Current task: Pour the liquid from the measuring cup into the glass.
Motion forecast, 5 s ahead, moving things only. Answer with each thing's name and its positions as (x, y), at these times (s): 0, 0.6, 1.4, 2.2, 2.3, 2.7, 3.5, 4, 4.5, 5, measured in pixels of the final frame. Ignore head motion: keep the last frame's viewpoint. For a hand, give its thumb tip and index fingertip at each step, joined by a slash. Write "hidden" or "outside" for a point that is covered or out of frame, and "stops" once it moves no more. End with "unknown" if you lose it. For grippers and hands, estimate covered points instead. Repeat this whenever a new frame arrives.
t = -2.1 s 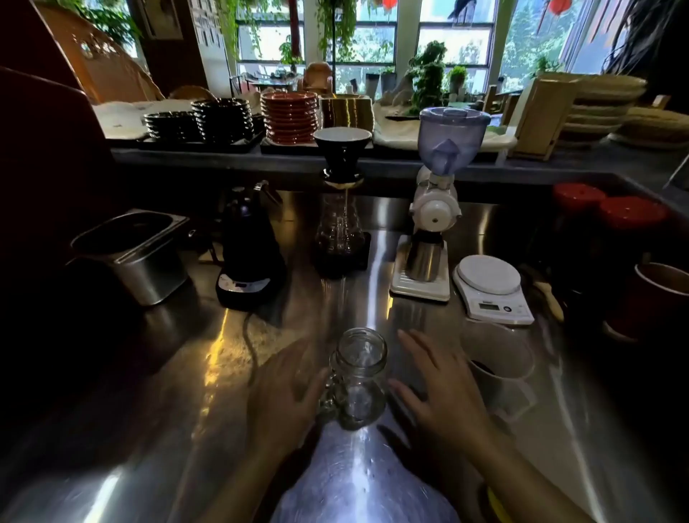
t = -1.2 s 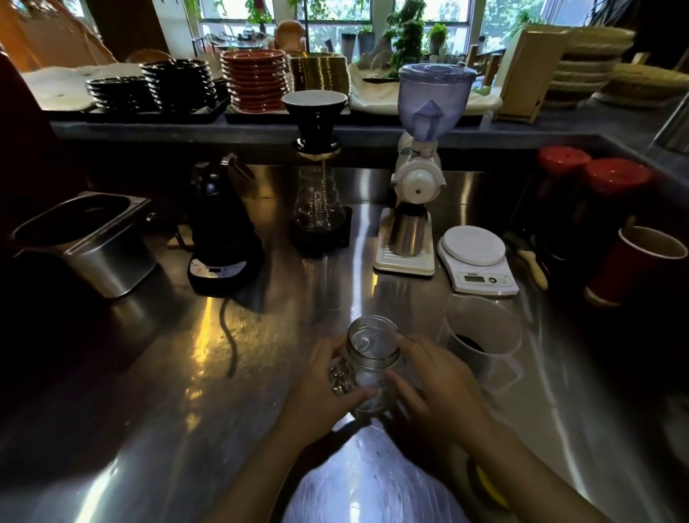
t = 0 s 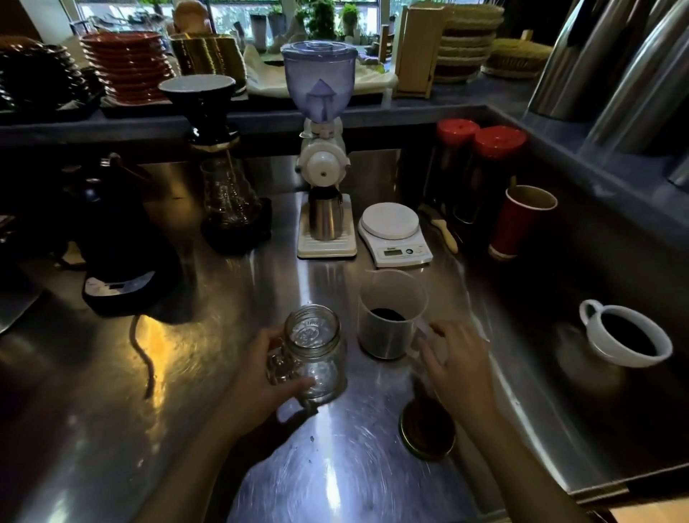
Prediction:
clear plastic measuring cup: (391, 313) (391, 313) (414, 296) (369, 284) (359, 284) (341, 289) (314, 302) (307, 301) (302, 298) (298, 294)
left hand: (312, 385)/(295, 334) (308, 390)/(302, 334) (311, 390)/(304, 328) (336, 383)/(309, 320) (336, 384)/(309, 323) (339, 381)/(310, 317) (339, 378)/(311, 317) (340, 378)/(307, 320) (340, 378)/(309, 315) (339, 377)/(307, 320)
right hand: (421, 336)/(430, 333) (419, 332)/(420, 334) (460, 271)/(449, 266) (360, 238)/(365, 240) (345, 240)/(351, 241) (318, 255)/(323, 251) (288, 289)/(296, 278) (286, 294)/(297, 281) (287, 304)/(294, 289) (284, 309)/(298, 290)

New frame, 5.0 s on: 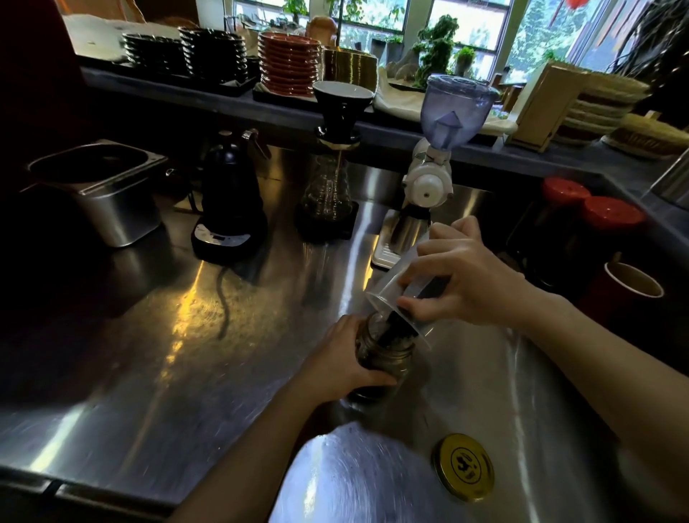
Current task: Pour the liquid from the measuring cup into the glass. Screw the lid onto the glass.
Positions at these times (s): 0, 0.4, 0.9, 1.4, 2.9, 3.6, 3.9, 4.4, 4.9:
glass mason jar with handle: (383, 359) (383, 359) (382, 360) (382, 360) (381, 359) (381, 357) (383, 366) (389, 394) (389, 393)
clear plastic measuring cup: (413, 288) (416, 283) (415, 281) (413, 283) (432, 302) (471, 353) (476, 356) (480, 351) (480, 351)
gold metal jar lid: (464, 467) (464, 467) (464, 467) (464, 467) (464, 467) (464, 467) (464, 467) (464, 467) (471, 450)
left hand: (399, 381)/(384, 319) (398, 381)/(381, 318) (400, 382)/(381, 318) (395, 380)/(378, 319) (397, 381)/(375, 318) (393, 385)/(379, 326) (394, 397)/(382, 337) (395, 433)/(391, 361) (401, 432)/(389, 356)
right hand: (392, 298)/(401, 287) (391, 304)/(398, 290) (393, 302)/(396, 290) (392, 315)/(399, 300) (445, 291)/(450, 283) (512, 350)/(499, 348) (517, 362)/(508, 368) (456, 456)/(468, 431) (450, 469)/(466, 420)

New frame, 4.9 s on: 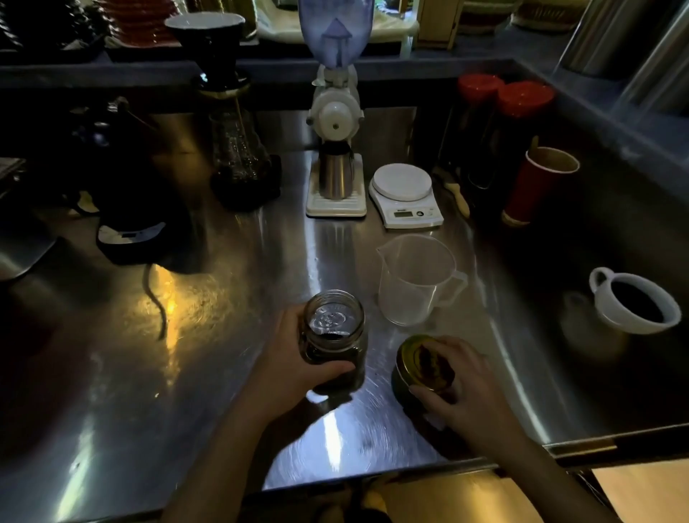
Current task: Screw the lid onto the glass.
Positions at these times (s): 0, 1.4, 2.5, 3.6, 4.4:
glass mason jar with handle: (335, 341) (329, 346) (324, 351) (327, 345) (322, 350)
gold metal jar lid: (425, 366) (333, 315) (327, 319) stops
right hand: (409, 388)/(417, 341) (330, 349)/(308, 304) (311, 367)/(302, 295) (315, 341)/(314, 280) (307, 352)/(307, 302)

